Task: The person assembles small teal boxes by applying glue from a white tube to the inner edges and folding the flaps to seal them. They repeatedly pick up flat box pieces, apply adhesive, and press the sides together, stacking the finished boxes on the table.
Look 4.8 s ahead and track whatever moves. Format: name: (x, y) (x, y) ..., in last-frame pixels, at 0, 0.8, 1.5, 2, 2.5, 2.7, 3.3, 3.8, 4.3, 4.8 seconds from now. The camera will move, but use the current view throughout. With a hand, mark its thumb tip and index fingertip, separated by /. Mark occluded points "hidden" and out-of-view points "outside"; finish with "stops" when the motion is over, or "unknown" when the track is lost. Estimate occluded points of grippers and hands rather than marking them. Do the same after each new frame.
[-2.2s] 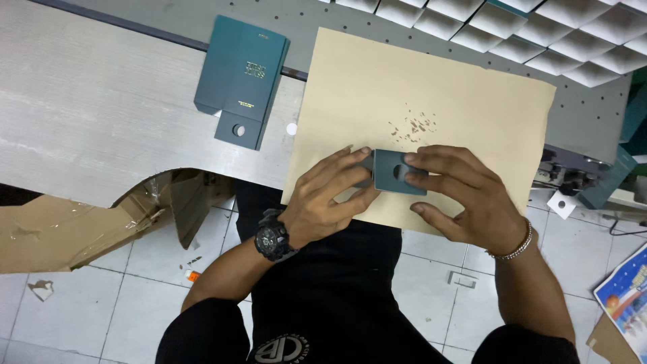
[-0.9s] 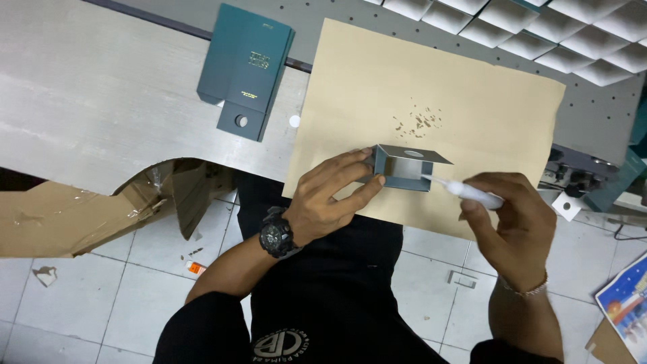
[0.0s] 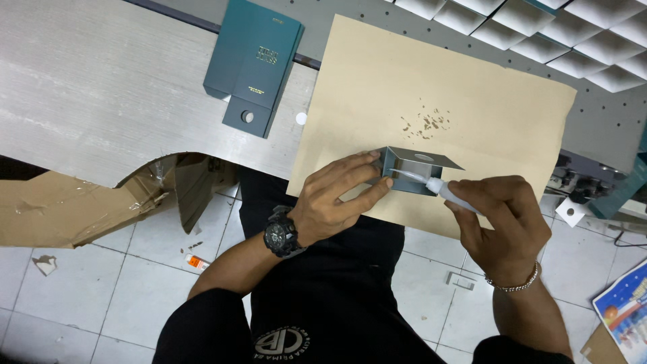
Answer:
white glue tube: (455, 197) (455, 196) (467, 205) (468, 205) (506, 208) (500, 207) (517, 188) (476, 181) (472, 180) (467, 179)
right hand: (448, 195)/(457, 186) (448, 194)/(457, 186) (462, 201)/(469, 197) (465, 202)/(472, 200) (501, 202)/(509, 200) (498, 201)/(507, 198) (510, 188)/(520, 180) (468, 182)/(471, 167) (460, 159)/(432, 148) (423, 191)/(418, 174)

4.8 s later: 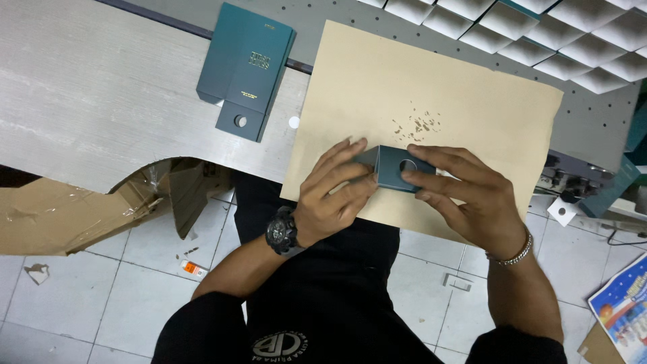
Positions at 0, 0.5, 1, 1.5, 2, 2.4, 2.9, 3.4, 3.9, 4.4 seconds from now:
teal box with round hole: (399, 169) (398, 168) (398, 168) (396, 168) (397, 166) (398, 166) (397, 168) (398, 168) (396, 168) (363, 150)
left hand: (372, 181)/(376, 180) (377, 185)/(372, 177) (377, 180)/(381, 177) (377, 179)/(385, 181) (377, 183)/(390, 185) (378, 186)/(396, 186) (377, 190)/(393, 186) (378, 186)/(393, 187) (382, 186)/(393, 185) (340, 156)/(339, 143)
right hand: (413, 192)/(407, 175) (408, 189)/(402, 176) (407, 186)/(401, 177) (411, 184)/(400, 177) (403, 204)/(410, 181) (404, 195)/(409, 184) (403, 195)/(400, 184) (404, 194)/(403, 183) (405, 191)/(425, 176) (374, 188)/(399, 130)

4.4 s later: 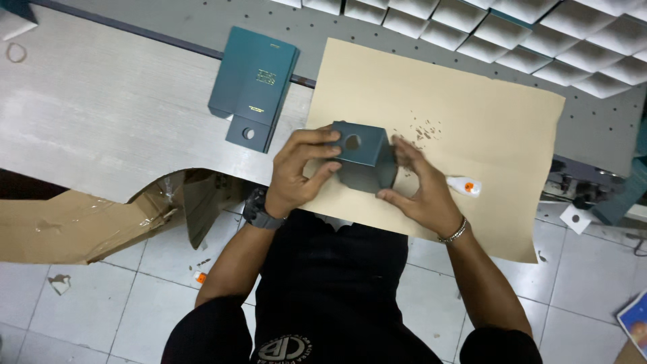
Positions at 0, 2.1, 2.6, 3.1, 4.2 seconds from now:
teal box with round hole: (254, 86) (254, 86) (254, 86) (254, 86) (387, 185)
right hand: (376, 194)/(398, 137) (430, 157)/(455, 130) (429, 158)/(451, 133) (448, 180)/(469, 155) (395, 199)/(425, 132)

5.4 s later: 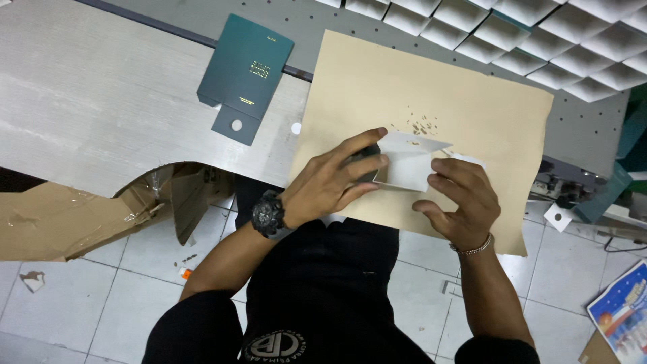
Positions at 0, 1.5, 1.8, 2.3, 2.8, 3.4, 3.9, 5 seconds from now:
white glue tube: (468, 162) hidden hidden (468, 165) (492, 184) (449, 188) (440, 195) (443, 187)
left hand: (378, 186)/(387, 160) (368, 179)/(379, 181) (369, 183)/(377, 180) (372, 184)/(379, 181) (367, 173)/(376, 178) stops
right hand: (411, 207)/(429, 178) (441, 190)/(473, 154) (418, 184)/(412, 168) (469, 158)/(478, 139) (479, 187)/(496, 178) (435, 189)/(450, 180) (428, 193)/(439, 188) (430, 189)/(443, 179)

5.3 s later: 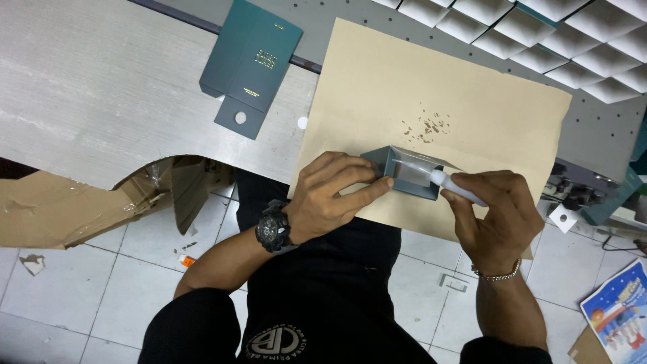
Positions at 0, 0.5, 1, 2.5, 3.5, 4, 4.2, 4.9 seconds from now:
white glue tube: (460, 188) (456, 199) (459, 188) (502, 212) (517, 207) (471, 180) (459, 181) (459, 181)
right hand: (446, 186)/(460, 179) (442, 196)/(456, 190) (445, 186)/(459, 179) (486, 207)/(503, 206) (498, 201)/(511, 199) (459, 175)/(468, 163) (495, 161)/(472, 134) (418, 189)/(407, 174)

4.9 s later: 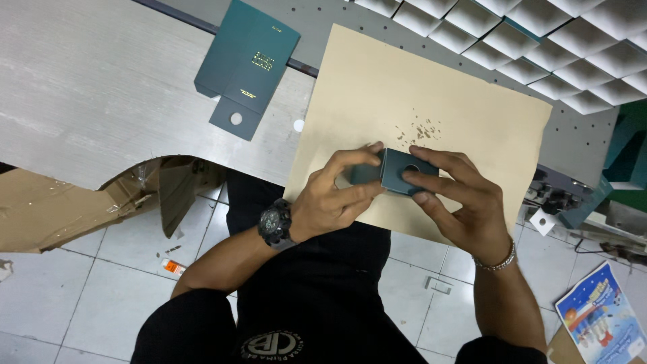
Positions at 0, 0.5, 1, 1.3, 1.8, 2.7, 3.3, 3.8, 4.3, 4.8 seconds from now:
left hand: (380, 186)/(389, 189) (383, 188)/(387, 175) (384, 187)/(393, 183) (385, 187)/(395, 183) (387, 189)/(396, 179) (387, 187)/(400, 184) stops
right hand: (414, 192)/(404, 177) (413, 190)/(404, 181) (413, 188)/(404, 182) (413, 190)/(405, 182) (414, 189)/(406, 182) (413, 190)/(408, 181) (414, 190)/(418, 184) (409, 203)/(414, 183) stops

